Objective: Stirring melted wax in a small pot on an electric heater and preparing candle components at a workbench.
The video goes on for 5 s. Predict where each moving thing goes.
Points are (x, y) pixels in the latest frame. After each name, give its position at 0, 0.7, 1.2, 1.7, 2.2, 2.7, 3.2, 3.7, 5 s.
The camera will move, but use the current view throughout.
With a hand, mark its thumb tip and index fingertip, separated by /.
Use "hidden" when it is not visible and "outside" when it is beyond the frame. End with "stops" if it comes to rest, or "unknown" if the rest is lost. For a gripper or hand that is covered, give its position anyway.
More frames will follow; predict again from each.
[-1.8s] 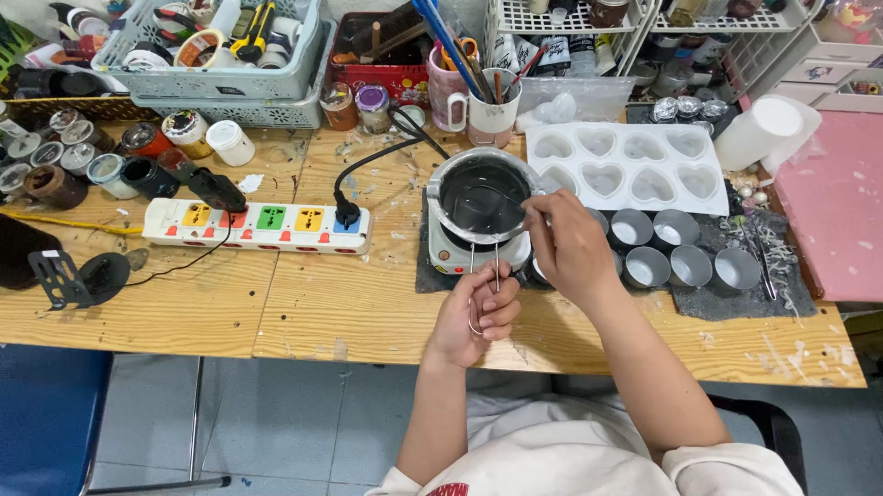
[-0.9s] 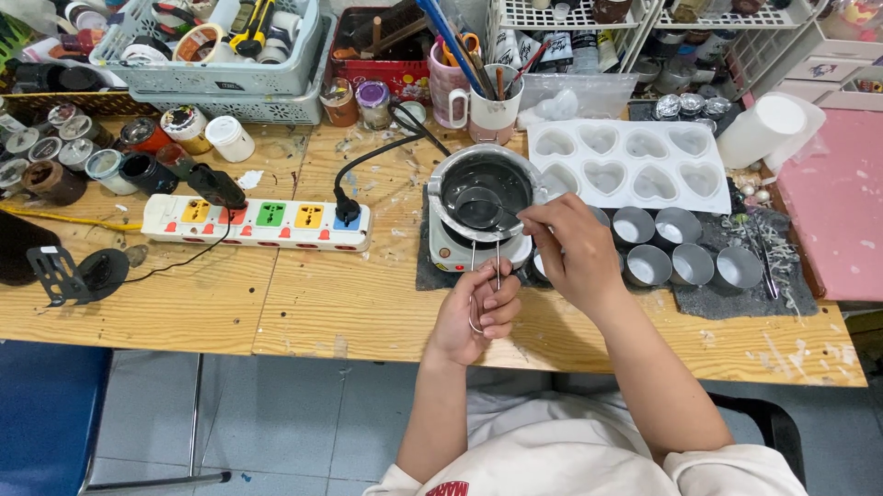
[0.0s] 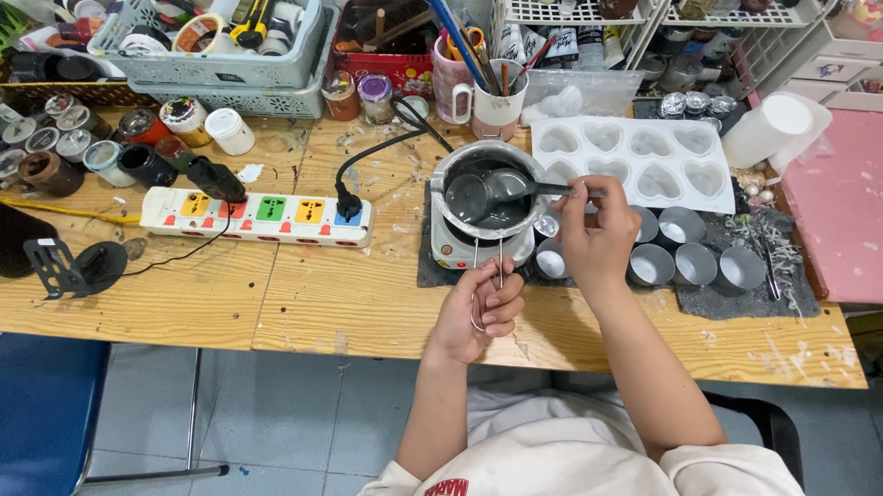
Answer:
metal spoon: (544, 187) (542, 180) (528, 198) (539, 199) (545, 187) (540, 183) (521, 211) (520, 205) (542, 194)
small metal candle cup: (468, 197) (482, 206) (492, 198) (484, 209) (484, 203) (484, 203) (482, 195) (485, 195) (500, 204)
right hand: (574, 185)/(574, 187) (580, 193)/(581, 192) (536, 209)/(536, 202) (570, 181)/(563, 185) (593, 173)/(584, 177) (564, 195)/(564, 191) (531, 216)/(528, 206) (535, 213)/(529, 204) (573, 215)/(569, 209)

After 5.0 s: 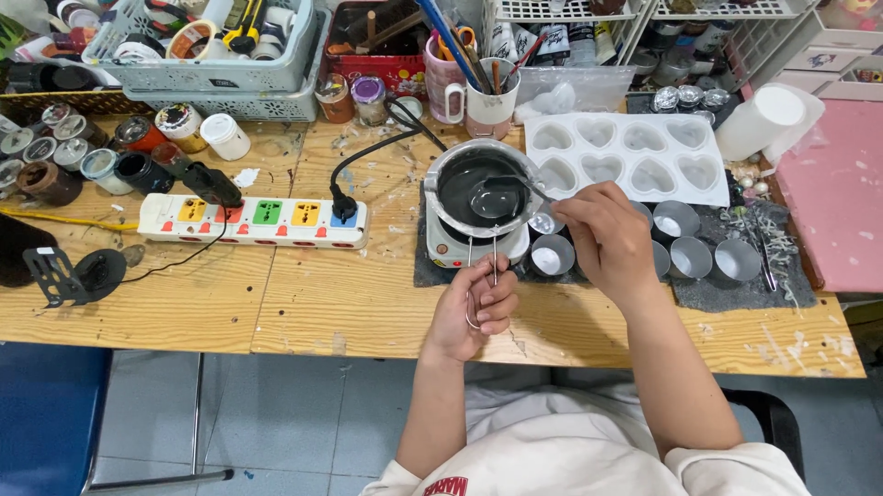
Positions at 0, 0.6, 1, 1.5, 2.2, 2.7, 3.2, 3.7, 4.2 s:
small steel melting pot with wire handle: (481, 189) (486, 186) (492, 183) (499, 185) (500, 187) (498, 190) (493, 190) (485, 189) (481, 193)
metal spoon: (534, 190) (537, 196) (563, 199) (808, 222) (779, 264) (767, 265) (767, 265) hidden hidden
metal tweezers: (764, 259) (764, 259) (764, 259) (764, 259) (764, 259) (764, 259) (785, 239) (751, 201) (512, 180)
right hand: (566, 211)/(561, 205) (578, 245)/(574, 232) (606, 239)/(601, 226) (865, 258)/(850, 249) (772, 300)/(780, 282) (774, 278)/(789, 277) (804, 256)/(814, 254) (781, 199)/(778, 214) (506, 188)/(515, 168)

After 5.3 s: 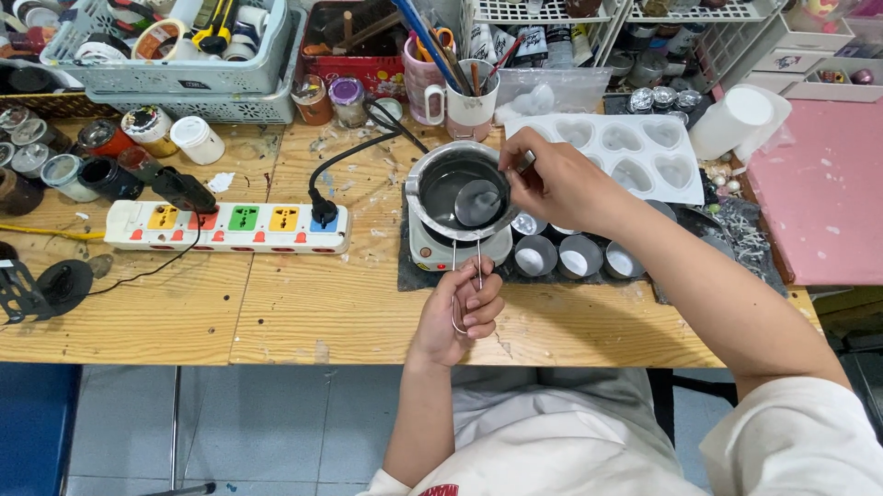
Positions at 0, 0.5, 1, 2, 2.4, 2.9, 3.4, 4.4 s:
metal tweezers: (513, 171) (509, 140) (458, 164) (495, 152) (508, 156) (500, 175) (511, 163) (509, 168)
small metal candle cup: (477, 203) (478, 187) (454, 201) (475, 197) (471, 191) (473, 158) (488, 146) (484, 149)
right hand: (508, 183)/(509, 160) (504, 143)/(511, 119) (455, 169)/(457, 147) (485, 164)/(489, 157) (502, 167)/(503, 146) (527, 202)/(507, 198) (542, 190)/(524, 190) (538, 200)/(520, 197)

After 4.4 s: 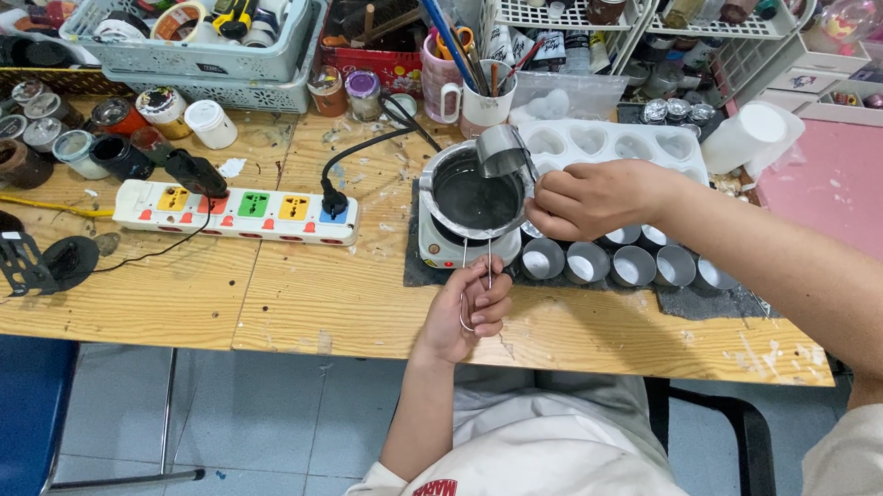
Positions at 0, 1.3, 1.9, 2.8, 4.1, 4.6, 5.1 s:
metal tweezers: (531, 169) (534, 178) (537, 170) (567, 154) (594, 174) (730, 179) (774, 219)
small metal candle cup: (501, 150) (501, 160) (510, 149) (502, 166) (546, 166) (663, 175) (715, 232)
right hand: (554, 204)/(537, 200) (558, 209)/(537, 207) (562, 207)/(544, 204) (573, 141)/(565, 140) (590, 177)/(593, 161) (742, 172)/(751, 163) (773, 217)/(782, 213)

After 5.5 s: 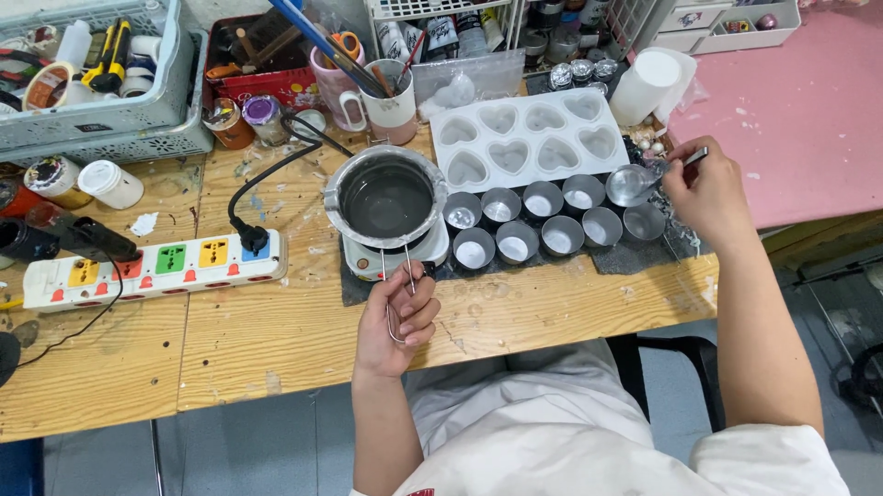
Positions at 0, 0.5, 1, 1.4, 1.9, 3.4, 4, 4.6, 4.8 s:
metal tweezers: (677, 164) (703, 161) (733, 172) (700, 183) (678, 172) (381, 189) (396, 190) (397, 194) (393, 206)
left hand: (397, 273)/(414, 279) (398, 274)/(414, 279) (399, 275)/(414, 280) (401, 276)/(416, 281) (397, 277)/(412, 283) (375, 285)/(400, 296) stops
right hand: (673, 166)/(679, 159) (712, 152)/(713, 149) (750, 162)/(750, 163) (695, 180)/(702, 175) (697, 165)/(686, 170) (387, 204)/(383, 195) (398, 200)/(392, 190) (404, 202)/(398, 192) (393, 221)/(389, 211)

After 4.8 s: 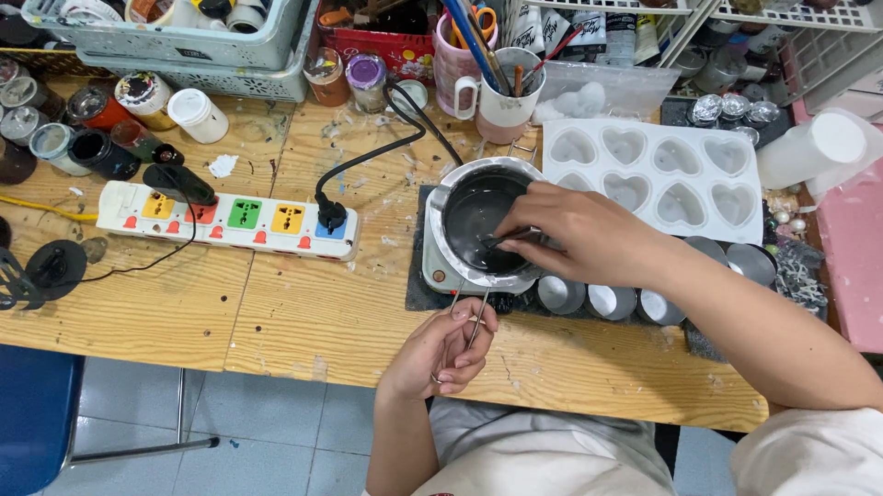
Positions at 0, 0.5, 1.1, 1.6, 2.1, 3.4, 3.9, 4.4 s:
metal tweezers: (515, 236) (519, 212) (520, 207) (569, 201) (789, 222) (539, 248) (544, 232) (541, 218)
right hand: (510, 253)/(508, 239) (521, 226)/(517, 210) (523, 214)/(514, 203) (572, 205)/(564, 198) (812, 222)/(804, 218) (544, 261)/(536, 245) (545, 239)/(542, 221) (536, 231)/(534, 211)

